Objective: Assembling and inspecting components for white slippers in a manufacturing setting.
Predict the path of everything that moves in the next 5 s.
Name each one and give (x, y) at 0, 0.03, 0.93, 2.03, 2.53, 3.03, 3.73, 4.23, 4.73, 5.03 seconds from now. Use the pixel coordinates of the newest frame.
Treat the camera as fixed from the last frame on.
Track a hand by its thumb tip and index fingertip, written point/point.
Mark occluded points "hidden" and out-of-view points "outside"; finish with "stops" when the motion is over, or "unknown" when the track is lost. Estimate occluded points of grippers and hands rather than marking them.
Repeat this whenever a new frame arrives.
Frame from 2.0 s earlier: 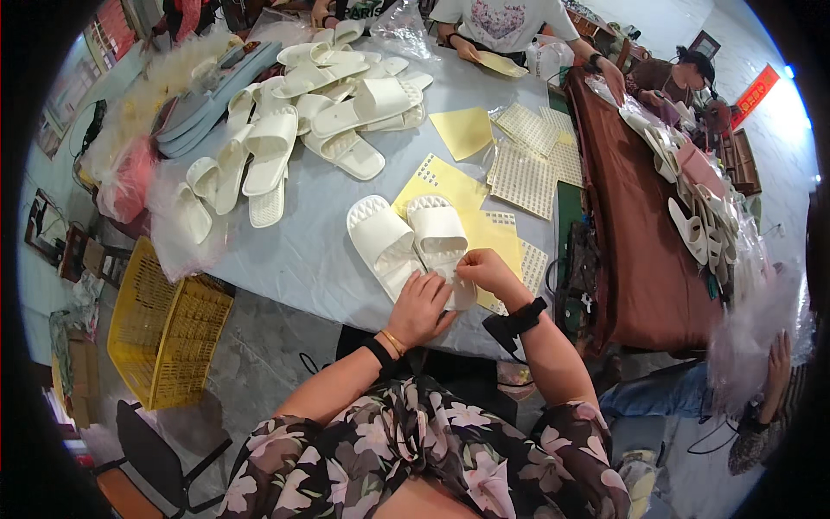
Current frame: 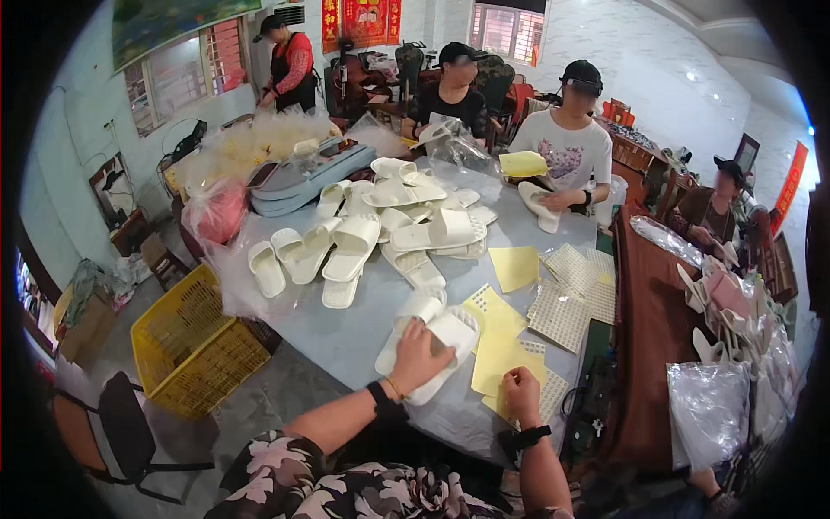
white slipper: (407, 324) (405, 321) (418, 288) stops
white slipper: (445, 350) (438, 344) (408, 298) stops
left hand: (453, 353)/(430, 333) (448, 344)/(424, 324) (483, 369)/(488, 340) (481, 403)/(484, 375) (482, 414)/(486, 384) (491, 416)/(496, 386) (494, 410)/(499, 381) (439, 408)/(438, 384) (440, 410)/(441, 388) (440, 414)/(442, 390)
right hand: (508, 376)/(508, 377) (507, 376)/(508, 377) (489, 383)/(499, 370) (504, 392)/(522, 368) (515, 376)/(531, 358) (556, 343)/(562, 323) (544, 351)/(549, 349) (522, 326)/(525, 319) (473, 267)/(485, 254) (466, 243)/(480, 235)

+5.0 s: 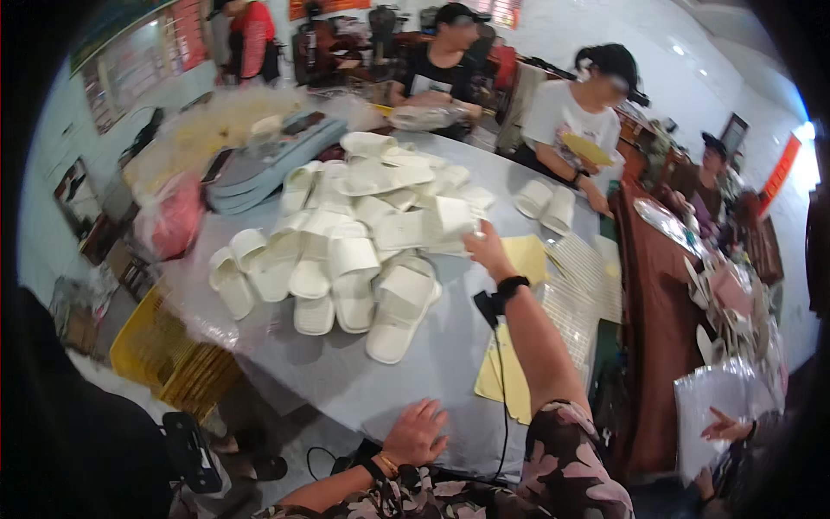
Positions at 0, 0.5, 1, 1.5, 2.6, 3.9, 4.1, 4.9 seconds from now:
white slipper: (425, 224) (425, 224) (425, 224) (425, 232) (511, 433) (475, 428) (482, 421) (481, 404)
white slipper: hidden hidden hidden (421, 247) (508, 425) (433, 406) (425, 407) (424, 400)
left hand: (446, 437)/(445, 413) (432, 436)/(434, 413) (433, 430)/(432, 407) (439, 434)/(439, 412) (411, 407)/(417, 380) (447, 414)/(446, 408) (438, 422)/(438, 409) (397, 391)/(398, 369)
right hand: (462, 236)/(476, 223) (487, 252)/(491, 246) (607, 307)/(602, 302) (467, 234)/(469, 234) (587, 353)/(577, 360) (509, 387)/(505, 381) (502, 376)/(500, 363) (504, 383)/(506, 354)

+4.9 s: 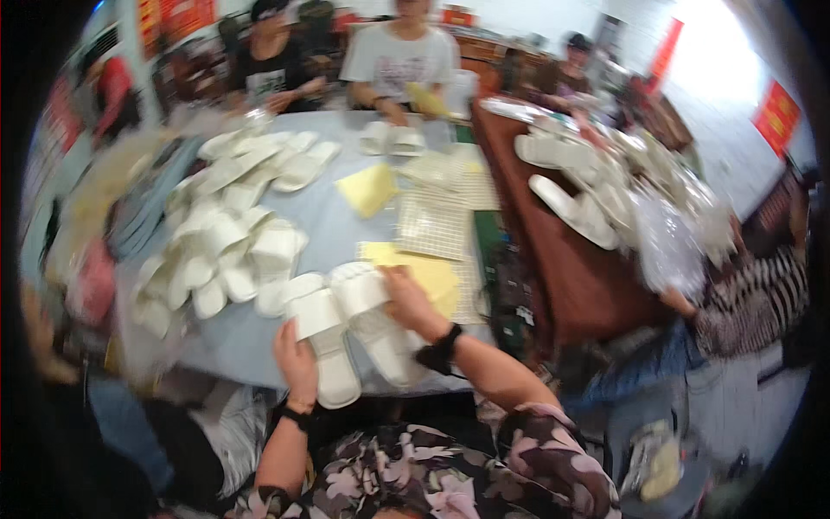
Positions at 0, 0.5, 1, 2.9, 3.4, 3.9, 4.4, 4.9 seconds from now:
stack of clear plastic bags: (669, 244) (669, 244) (664, 245) (297, 190) (304, 238) (136, 191) (125, 249) (144, 266)
left hand: (302, 342)/(293, 321) (304, 346)/(292, 321) (301, 345)/(287, 321) (273, 331)/(290, 314) (272, 299)/(297, 286) (180, 284)/(171, 266) (160, 333)/(152, 325) (152, 325)/(158, 319)
right hand: (393, 299)/(381, 271) (496, 257)/(505, 238) (667, 283)/(650, 291) (340, 274)/(331, 267) (349, 295)/(343, 284) (251, 263)/(238, 248) (392, 327)/(382, 318) (526, 421)/(521, 419)

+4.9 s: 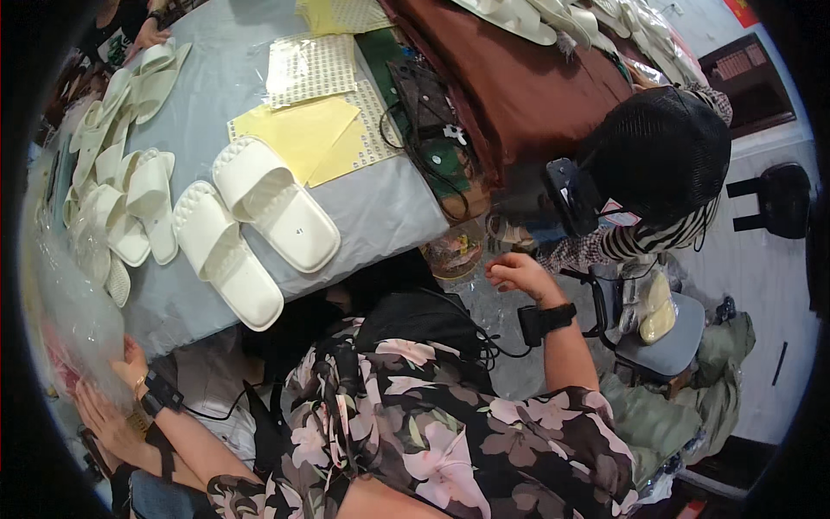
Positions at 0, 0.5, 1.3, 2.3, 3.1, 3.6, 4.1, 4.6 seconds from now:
stack of clear plastic bags: (75, 298) (56, 294) (71, 346) stops
single clear plastic bag: (490, 305) (490, 305) (673, 206) (147, 217) (79, 310) (67, 311) hidden hidden
left hand: (110, 344)/(112, 334) (129, 327)/(130, 305) (123, 331)/(122, 309) (121, 266)/(130, 240) (91, 307)/(94, 293) (84, 328)/(96, 309) (251, 270)/(242, 259) (282, 262)/(266, 257)
right hand: (493, 269)/(487, 266) (510, 289)/(505, 290) (638, 237)/(632, 231) (257, 293)/(225, 265) (387, 213)/(380, 197) (379, 218)/(372, 202) (333, 227)/(330, 199) (324, 235)/(316, 194)

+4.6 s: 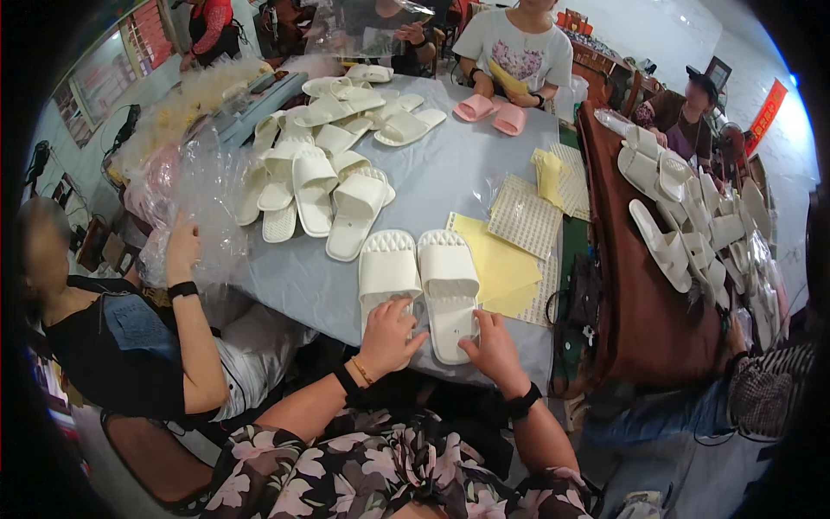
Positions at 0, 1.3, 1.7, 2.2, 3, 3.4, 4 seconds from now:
left hand: (422, 337)/(414, 324) (430, 336)/(435, 313) stops
right hand: (463, 343)/(478, 312) (462, 335)/(464, 330) (462, 333)/(465, 330) (465, 332)/(465, 327) (468, 326)/(468, 323) (464, 309)/(463, 307) (460, 307)/(465, 303)

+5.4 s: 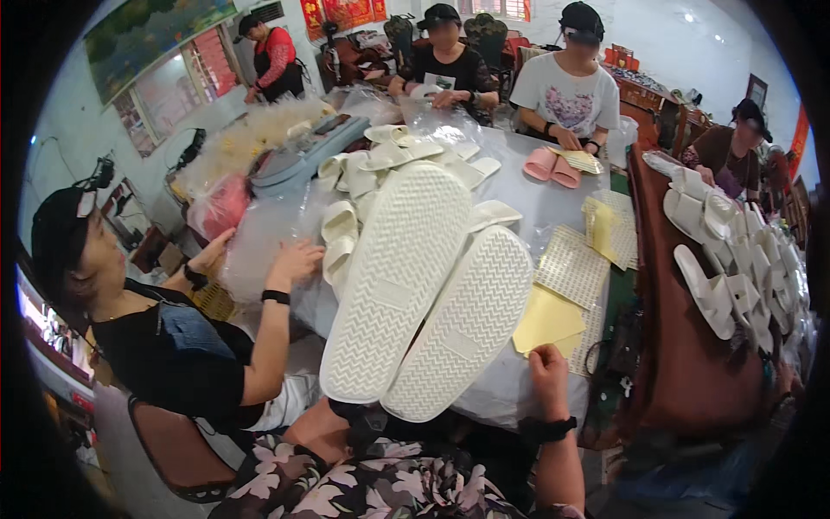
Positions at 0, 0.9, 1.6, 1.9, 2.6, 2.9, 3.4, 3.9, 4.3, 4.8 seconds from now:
white slipper: (460, 324) (411, 213) (403, 213) stops
white slipper: (393, 279) (398, 231) hidden hidden hidden hidden hidden hidden hidden hidden
left hand: (391, 332)/(411, 317) (404, 221)/(394, 202) (447, 305)/(455, 274) (439, 302)/(451, 262) (363, 86)/(376, 59) outside outside outside (490, 261)/(495, 248) (465, 295)/(476, 281)
right hand: (533, 354)/(534, 355) (535, 353)/(536, 355) (531, 354)/(531, 358) (549, 349)/(548, 352) (663, 321)/(665, 317) (708, 306)/(709, 303) unknown

